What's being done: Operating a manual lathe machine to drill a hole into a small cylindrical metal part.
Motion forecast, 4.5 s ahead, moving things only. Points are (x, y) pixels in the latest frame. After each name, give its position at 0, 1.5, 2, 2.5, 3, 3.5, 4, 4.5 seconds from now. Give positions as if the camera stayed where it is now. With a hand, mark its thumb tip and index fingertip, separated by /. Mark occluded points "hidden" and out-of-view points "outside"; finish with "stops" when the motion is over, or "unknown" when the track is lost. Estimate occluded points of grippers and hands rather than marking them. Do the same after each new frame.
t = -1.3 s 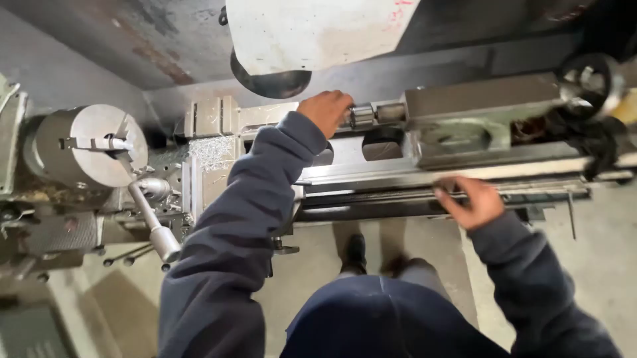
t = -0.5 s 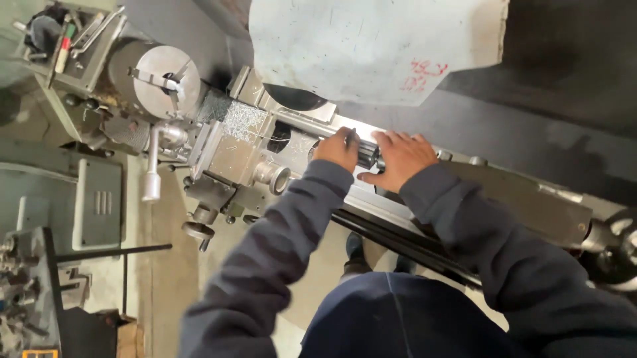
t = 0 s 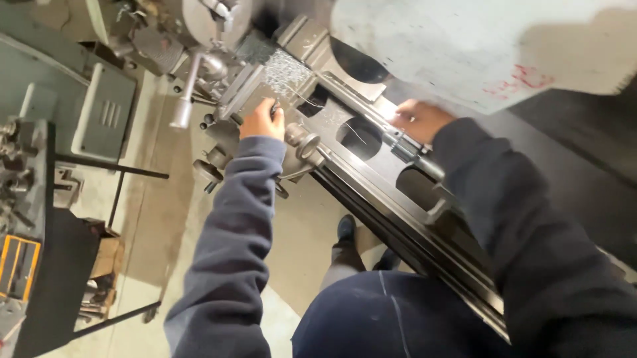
dark steel twist drill bit: hidden (62, 329) (1, 289) (25, 280) (23, 282) (23, 282) (23, 282) hidden
left hand: (281, 106)/(280, 108) (55, 350)/(60, 346) (3, 346)/(10, 350) (23, 313)/(28, 316) outside outside outside outside
right hand: (393, 121)/(396, 108) (66, 328)/(66, 324) (6, 287)/(6, 285) (30, 277)/(27, 275) (1, 311)/(6, 301) outside outside outside

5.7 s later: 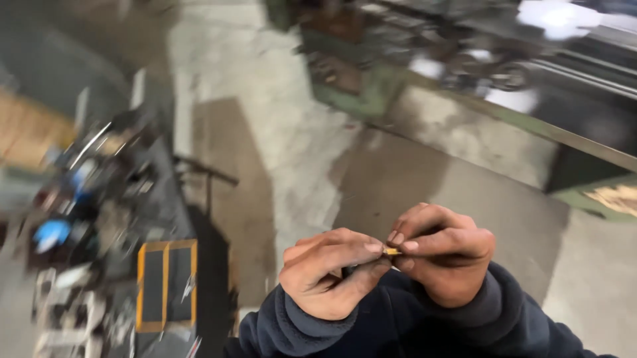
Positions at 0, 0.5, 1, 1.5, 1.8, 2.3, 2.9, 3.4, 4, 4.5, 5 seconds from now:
small gold center drill: (391, 252) outside outside outside outside outside outside outside outside outside outside
left hand: (384, 261)/(373, 248) (632, 74)/outside outside outside outside outside outside outside outside outside outside
right hand: (396, 263)/(404, 248) (636, 84)/outside outside outside outside outside outside outside outside outside outside

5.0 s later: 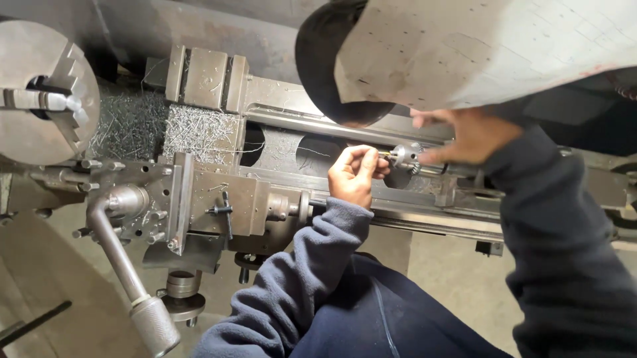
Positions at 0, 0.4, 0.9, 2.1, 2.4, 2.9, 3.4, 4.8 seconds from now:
T-handle chuck key: (225, 210) (225, 210) (225, 210) (225, 210) (225, 210) (225, 210) hidden (409, 159)
steel drill chuck: (417, 159) (418, 157) (417, 156) (413, 160) (409, 159) (412, 155) (477, 179) (415, 158)
left hand: (372, 154)/(373, 152) (363, 157)/(368, 159) (367, 148)/(369, 152) (385, 157)/(388, 155) (375, 156)/(378, 149) (241, 227)/(208, 204) (402, 209)/(385, 191) (424, 163)/(416, 153)
right hand: (421, 166)/(420, 122) (419, 182)/(415, 138) (423, 179)/(419, 138) (420, 169)/(402, 150) (412, 183)/(414, 153) (413, 186)/(417, 141) (466, 237)/(446, 188) (452, 187)/(460, 153)

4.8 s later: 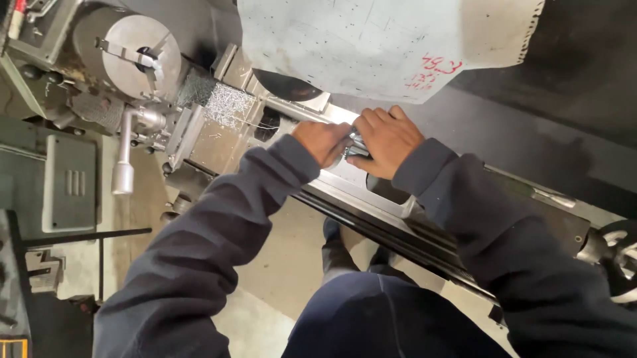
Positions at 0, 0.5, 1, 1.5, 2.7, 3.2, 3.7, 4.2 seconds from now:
T-handle chuck key: (347, 142) (348, 142) (230, 134) (206, 145) (214, 152) stops
small gold center drill: (329, 135) (329, 135) (329, 135) (329, 135) (329, 135) (329, 135) (250, 108) (252, 99)
steel drill chuck: (358, 145) (355, 148) (360, 150) (360, 150) (360, 150) (360, 150) (287, 122) (284, 112)
lathe tailstock with handwheel: (532, 219) (532, 219) (532, 219) (532, 219) (493, 195) (469, 196) (395, 172) (397, 157)
left hand: (347, 141)/(343, 132) (345, 147)/(343, 138) (222, 143)/(220, 131) (210, 154)/(199, 143) (539, 238)/(569, 192) (518, 235)/(545, 200) (389, 133)/(380, 135) (389, 123)/(387, 119)
right hand: (354, 161)/(362, 131) (349, 163)/(361, 135) (595, 306)/(601, 294) (426, 137)/(428, 133) (556, 199)/(554, 181) (536, 210)/(541, 195) (457, 155)/(457, 139) (460, 148)/(460, 134)

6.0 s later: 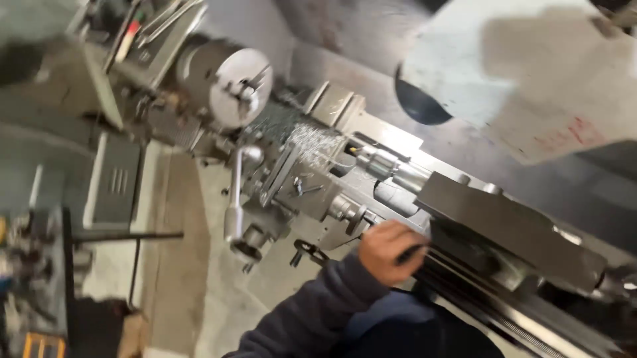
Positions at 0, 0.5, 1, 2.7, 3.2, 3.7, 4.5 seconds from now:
steel drill chuck: (380, 163) (380, 163) (380, 163) (380, 163) (380, 163) (380, 163) (354, 132)
lathe tailstock with handwheel: (508, 234) (508, 234) (508, 234) (508, 234) (508, 234) (508, 234) (491, 193)
lathe carriage with tool post: (294, 174) (294, 174) (294, 174) (309, 176) (295, 176) (299, 176) (319, 180)
dark carriage handwheel: (312, 253) (312, 253) (312, 257) (323, 259) (297, 249) (297, 249) hidden
steel cross-slide handwheel: (245, 251) (245, 251) (245, 251) (245, 251) (245, 251) (243, 248) (260, 259)
left hand: (420, 246)/(418, 239) (364, 247)/(357, 238) (294, 245)/(290, 242) (324, 248)/(318, 242) (234, 270)/(219, 255) (239, 259)/(239, 254) (259, 258)/(258, 257)

